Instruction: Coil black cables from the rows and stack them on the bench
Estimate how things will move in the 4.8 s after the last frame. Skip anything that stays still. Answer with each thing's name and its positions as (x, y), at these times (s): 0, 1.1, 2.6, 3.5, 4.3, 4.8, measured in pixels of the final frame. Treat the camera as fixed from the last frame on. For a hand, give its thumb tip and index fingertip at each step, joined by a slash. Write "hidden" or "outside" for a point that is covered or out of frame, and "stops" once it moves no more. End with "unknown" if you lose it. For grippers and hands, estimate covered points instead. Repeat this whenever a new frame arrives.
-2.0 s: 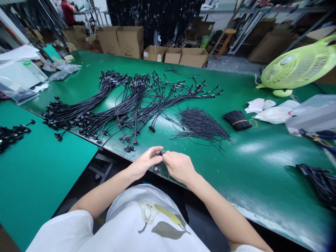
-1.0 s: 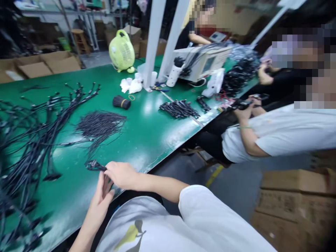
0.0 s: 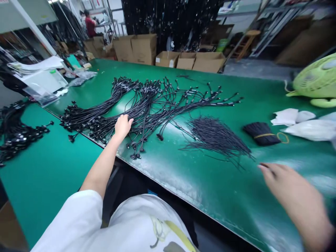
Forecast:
black cable: hidden (118, 151) (154, 171) (157, 168) (156, 180) (163, 183)
left hand: (132, 121)/(130, 118) (106, 165)/(114, 154) (139, 165)/(145, 171) (149, 167)/(152, 175) (160, 184)/(156, 194) (163, 185)/(167, 195)
right hand: (250, 164)/(239, 163) (134, 122)/(134, 122) (166, 162)/(171, 162) (162, 163)/(162, 163) (155, 166)/(154, 163) (161, 170)/(162, 171)

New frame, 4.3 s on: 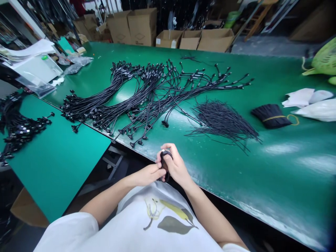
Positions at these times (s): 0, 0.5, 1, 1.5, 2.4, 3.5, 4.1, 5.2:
black cable: (165, 164) (173, 166) (177, 169) (173, 173) (175, 177) (184, 149) (182, 154) (177, 153)
left hand: (169, 168)/(165, 176) (173, 168)/(176, 177) (177, 169)/(176, 177) (177, 172)/(172, 178) (187, 174)/(180, 182) (181, 154)/(184, 151) (175, 164)/(176, 163) (174, 153)/(171, 156)
right hand: (164, 150)/(162, 148) (171, 153)/(170, 155) (183, 147)/(176, 153) (175, 176)/(173, 166) (182, 178)/(183, 178) (182, 161)/(177, 159) (176, 161)/(177, 162) (181, 150)/(179, 154)

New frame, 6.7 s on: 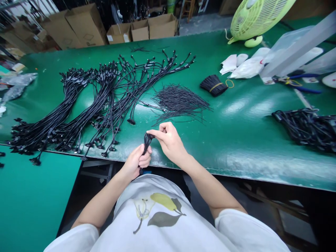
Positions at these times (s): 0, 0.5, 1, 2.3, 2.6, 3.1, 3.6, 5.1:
black cable: (146, 147) (157, 158) (173, 145) hidden hidden hidden hidden hidden
black cable: hidden hidden hidden hidden hidden (81, 113) (62, 101) (75, 87)
left hand: (145, 143)/(150, 152) (159, 155)/(158, 163) (171, 159)/(171, 155) (106, 150)/(109, 143) (87, 138)/(86, 130) (79, 117)/(79, 116) (39, 107)/(49, 109) (16, 134)/(20, 135)
right hand: (156, 135)/(147, 132) (154, 138)/(151, 140) (174, 139)/(168, 139) (124, 91)/(122, 87) (121, 91)/(122, 91) (87, 109)/(85, 107) (77, 96)/(80, 96) (125, 61)/(133, 67)

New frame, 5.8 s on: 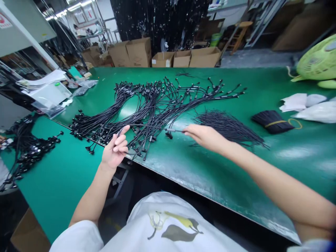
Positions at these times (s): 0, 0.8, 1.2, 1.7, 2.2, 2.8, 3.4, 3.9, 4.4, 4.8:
black cable: (152, 129) (185, 155) (185, 167) (198, 179) (194, 172) (196, 188) (218, 164) (206, 154) (190, 171) (185, 170)
black twist tie: hidden hidden hidden hidden hidden hidden (252, 143) (185, 159) (183, 158) (181, 158)
left hand: (121, 134)/(129, 130) (165, 156)/(166, 162) (173, 170)/(172, 175) (183, 181)/(188, 196) (183, 180)/(177, 188) (189, 191)/(182, 198) (198, 168)/(192, 175) (191, 158)/(191, 158) (186, 171)/(184, 176) (185, 173)/(184, 175)
right hand: (184, 134)/(182, 134) (175, 151)/(174, 152) (179, 151)/(171, 154) (192, 147)/(176, 159) (183, 186)/(177, 174) (189, 192)/(189, 193) (263, 146)/(261, 147) (191, 166)/(189, 167) (187, 174)/(184, 172) (188, 172)/(189, 174)

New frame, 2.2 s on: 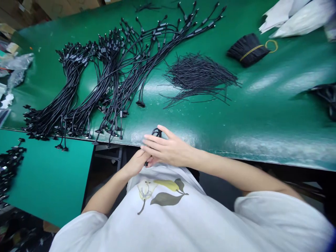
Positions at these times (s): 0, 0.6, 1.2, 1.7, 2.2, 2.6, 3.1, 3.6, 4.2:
black cable: (153, 143) (166, 153) (177, 125) (154, 122) (147, 145) (145, 143) (129, 137) (140, 141) (144, 133)
black twist tie: hidden hidden (222, 86) (155, 128) (152, 128) (149, 128) (146, 128) hidden hidden
left hand: (153, 149)/(152, 157) (164, 155)/(159, 162) (166, 133)/(164, 140) (156, 126)/(159, 124) (157, 139)/(156, 144) (157, 141)/(156, 144) (143, 132)/(149, 129) (142, 133)/(151, 138) (151, 136)/(148, 127)
right hand: (153, 156)/(147, 146) (166, 155)/(167, 155) (231, 86)/(230, 87) (161, 132)/(160, 134) (156, 143)/(155, 141) (160, 139)/(162, 140) (148, 124)/(151, 131) (152, 133)/(154, 137) (151, 132)/(158, 142)

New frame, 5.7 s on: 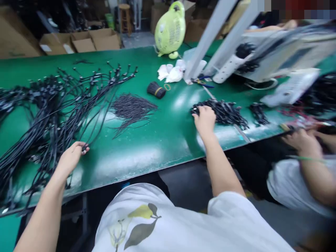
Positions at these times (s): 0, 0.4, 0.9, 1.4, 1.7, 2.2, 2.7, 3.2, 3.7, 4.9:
black cable: (198, 111) (192, 124) hidden hidden hidden hidden hidden hidden hidden hidden
black cable: (104, 115) (92, 113) (77, 144) (72, 125) (66, 175) (56, 181) (72, 180) (76, 180) (95, 194) (108, 189)
left hand: (84, 144)/(88, 145) (72, 152)/(79, 152) (37, 217)/(38, 228) outside/(5, 214) (34, 187)/(45, 177) outside/(34, 205) (76, 189)/(86, 186) (73, 188)/(85, 190) (95, 200)/(112, 201) (110, 191)/(107, 199)
right hand: (195, 114)/(198, 109) (125, 130)/(119, 119) (94, 80)/(101, 85) (112, 77)/(114, 76) (88, 163)/(94, 158) (94, 142)/(99, 136) (75, 190)/(86, 187) (70, 169)/(84, 172) (82, 164)/(75, 177) (113, 186)/(117, 185)

